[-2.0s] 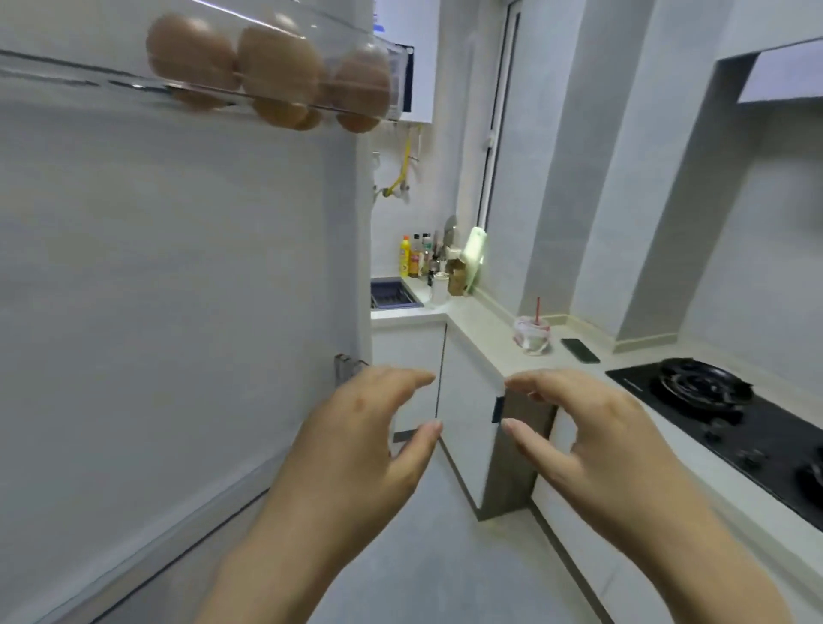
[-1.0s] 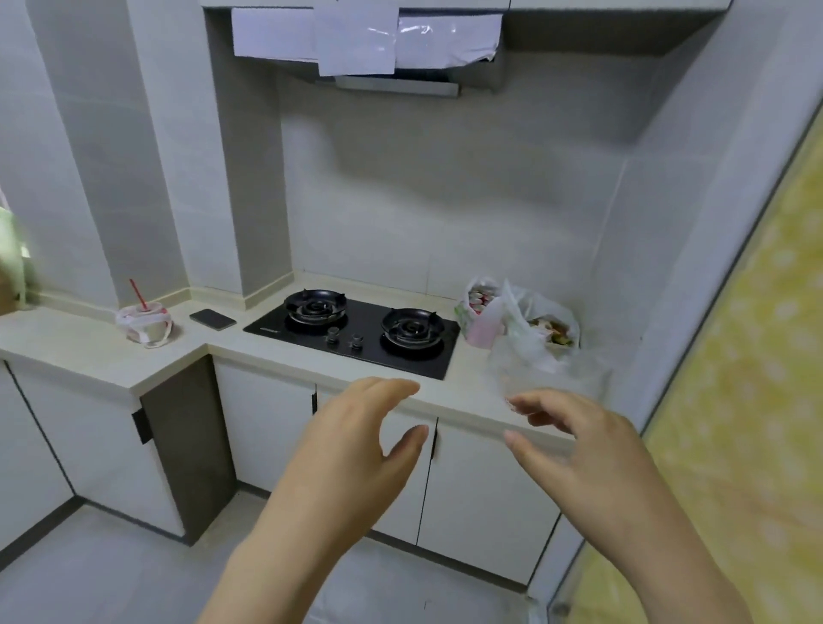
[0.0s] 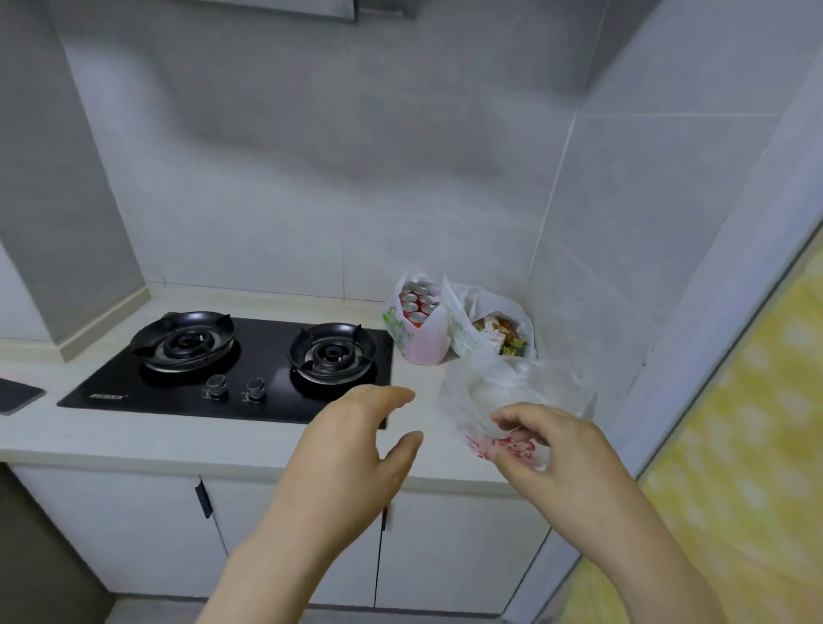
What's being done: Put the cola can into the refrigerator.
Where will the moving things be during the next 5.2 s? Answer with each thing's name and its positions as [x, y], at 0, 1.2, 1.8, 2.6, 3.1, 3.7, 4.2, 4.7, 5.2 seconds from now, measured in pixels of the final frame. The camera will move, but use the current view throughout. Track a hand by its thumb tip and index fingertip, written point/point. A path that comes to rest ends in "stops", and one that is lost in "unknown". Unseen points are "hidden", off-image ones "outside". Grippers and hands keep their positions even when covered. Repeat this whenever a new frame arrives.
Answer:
red cola can: [417, 320] [417, 320] [417, 320] [417, 320] [418, 321] [417, 323] [420, 319] [416, 320] [418, 266]
red cola can: hidden [437, 317] [437, 317] [437, 317] [438, 318] [437, 314] [439, 315] [440, 314] [450, 269]
left hand: [419, 423]/[421, 374] [414, 304]/[414, 292] [402, 305]/[403, 300] [425, 313]/[419, 306] [423, 328]/[407, 311] [425, 328]/[414, 322] [425, 325]/[417, 315] [425, 326]/[419, 313] [428, 257]/[418, 253]
right hand: [493, 451]/[484, 417] [450, 312]/[448, 303] [435, 302]/[435, 293] [444, 330]/[442, 336] [439, 326]/[444, 325] [430, 322]/[434, 311] [430, 321]/[436, 314] [432, 321]/[436, 311] [443, 269]/[451, 257]

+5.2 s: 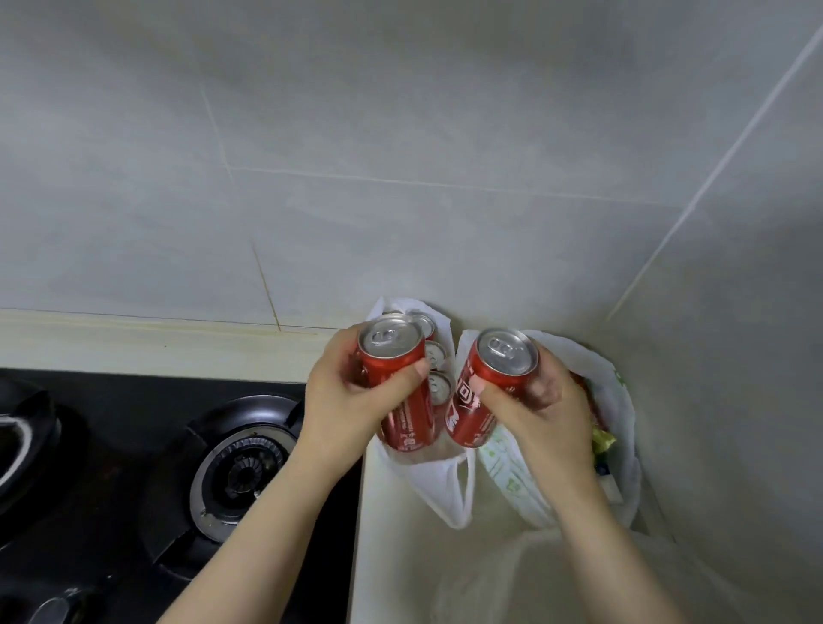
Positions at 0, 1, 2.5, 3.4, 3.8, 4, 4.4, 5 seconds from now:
red cola can: [400, 383] [250, 467] hidden hidden hidden hidden hidden hidden
red cola can: [490, 386] [550, 474] hidden hidden hidden hidden hidden hidden

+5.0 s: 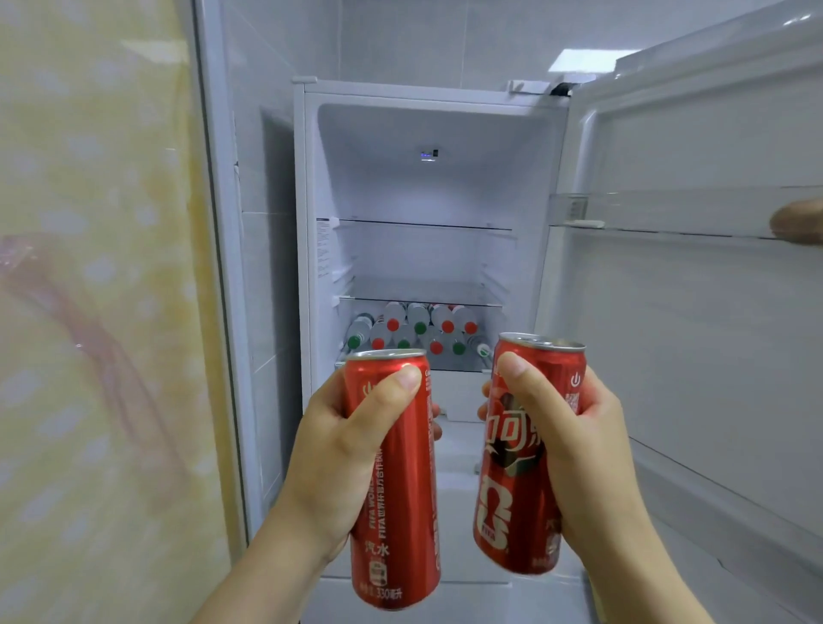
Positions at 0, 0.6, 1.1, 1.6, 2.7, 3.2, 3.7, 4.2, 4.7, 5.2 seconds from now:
red cola can: [392, 479] [367, 329] [357, 282] [387, 265] [403, 260] [407, 261] [409, 261] stops
red cola can: [529, 454] [436, 331] [412, 291] [428, 271] [440, 266] [452, 267] [454, 264] [452, 259] [465, 258] [468, 258]
left hand: [417, 386]/[424, 379] [381, 293]/[392, 298] [370, 261]/[380, 266] [398, 246]/[395, 248] [420, 245]/[412, 246] [420, 246]/[411, 243] [422, 258]/[409, 252] [422, 258]/[407, 251] [422, 261]/[404, 251] [423, 259]/[411, 254]
right hand: [504, 378]/[498, 352] [424, 291]/[431, 283] [400, 259]/[410, 260] [419, 243]/[426, 246] [432, 247]/[441, 246] [441, 255]/[456, 252] [447, 282]/[455, 283] [437, 278]/[440, 274] [448, 284]/[457, 274] [468, 276]/[468, 276]

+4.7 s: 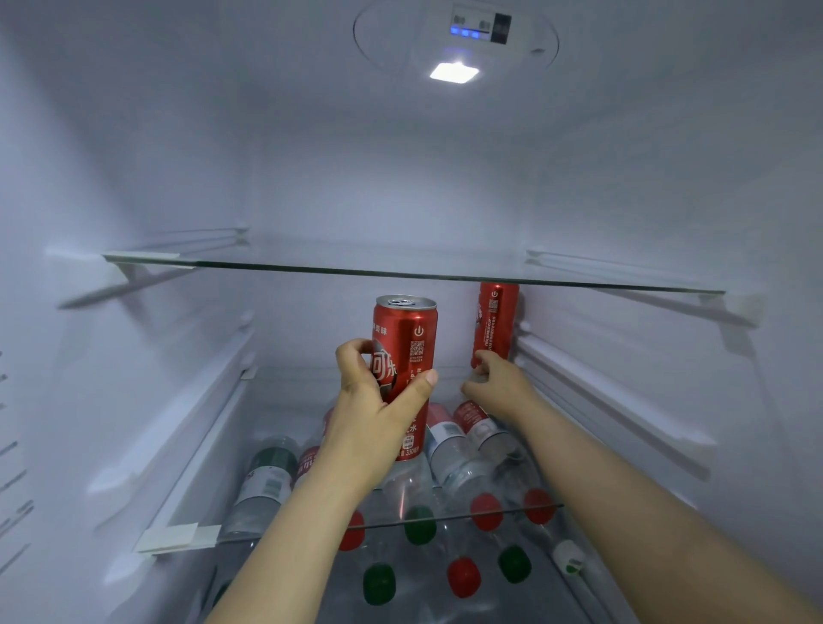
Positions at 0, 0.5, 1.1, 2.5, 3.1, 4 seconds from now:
red cola can: [403, 377] [410, 365] [452, 333] [472, 329] [472, 329] hidden
left hand: [434, 370]/[378, 337] [429, 358]/[392, 334] [466, 329]/[435, 317] [442, 393]/[437, 375] [767, 618]/[755, 538] unknown
right hand: [465, 386]/[474, 355] [510, 368]/[504, 365] [497, 376]/[502, 370] [506, 404]/[507, 398] outside unknown

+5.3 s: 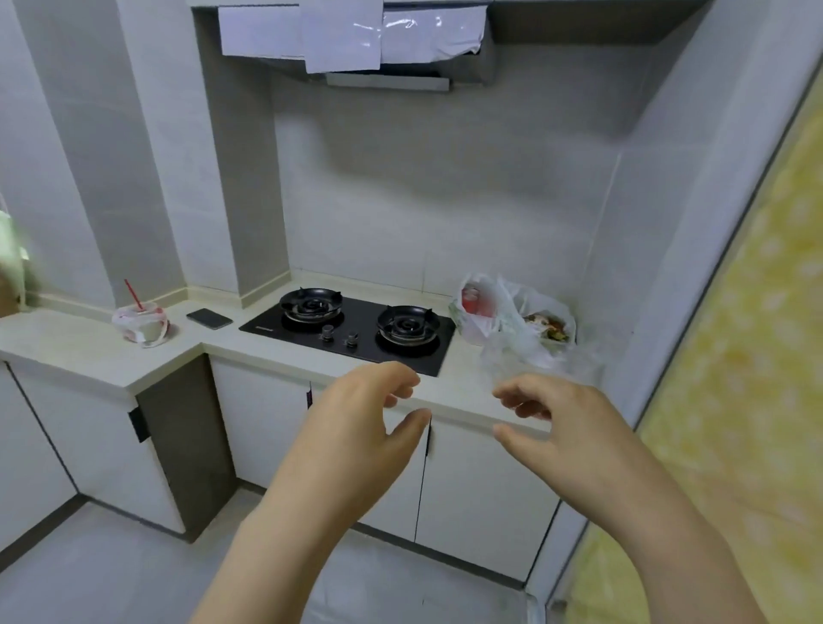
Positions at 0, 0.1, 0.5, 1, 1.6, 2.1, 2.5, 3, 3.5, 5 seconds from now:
left hand: [427, 400]/[426, 365] [447, 397]/[445, 365] [459, 345]/[459, 328] [443, 288]/[444, 280] [477, 271]/[475, 265] [476, 273]/[476, 269] [462, 278]/[464, 274] [465, 283]/[466, 280] [472, 295]/[473, 287] [472, 301]/[470, 289]
right hand: [492, 421]/[485, 391] [508, 414]/[501, 386] [499, 359]/[496, 342] [469, 304]/[470, 295] [499, 277]/[498, 272] [496, 285]/[495, 281] [482, 290]/[482, 287] [488, 292]/[488, 289] [483, 292]/[485, 287] [481, 300]/[486, 291]

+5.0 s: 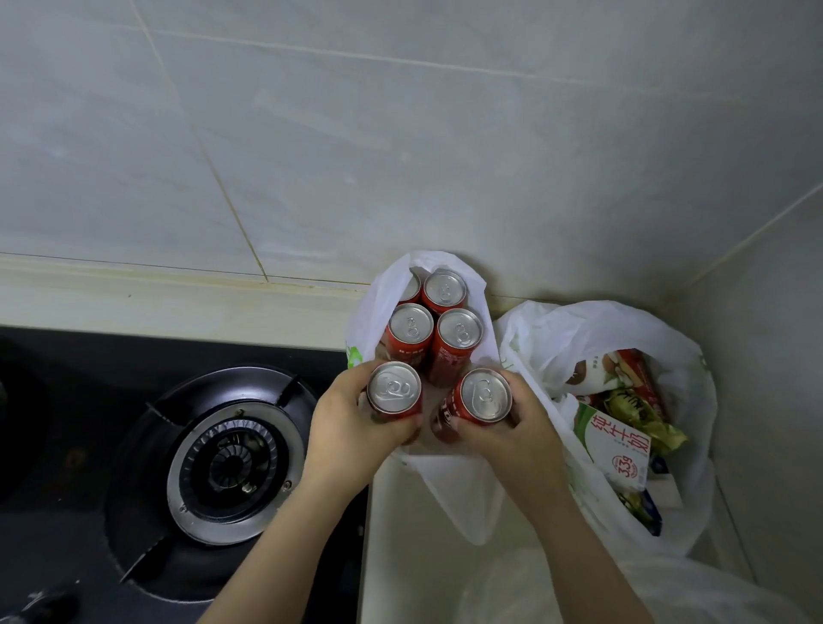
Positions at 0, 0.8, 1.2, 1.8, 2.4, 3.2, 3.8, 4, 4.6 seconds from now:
red cola can: [395, 394] [305, 522] hidden hidden hidden hidden hidden hidden hidden
red cola can: [477, 401] [691, 513] hidden hidden hidden hidden hidden hidden hidden

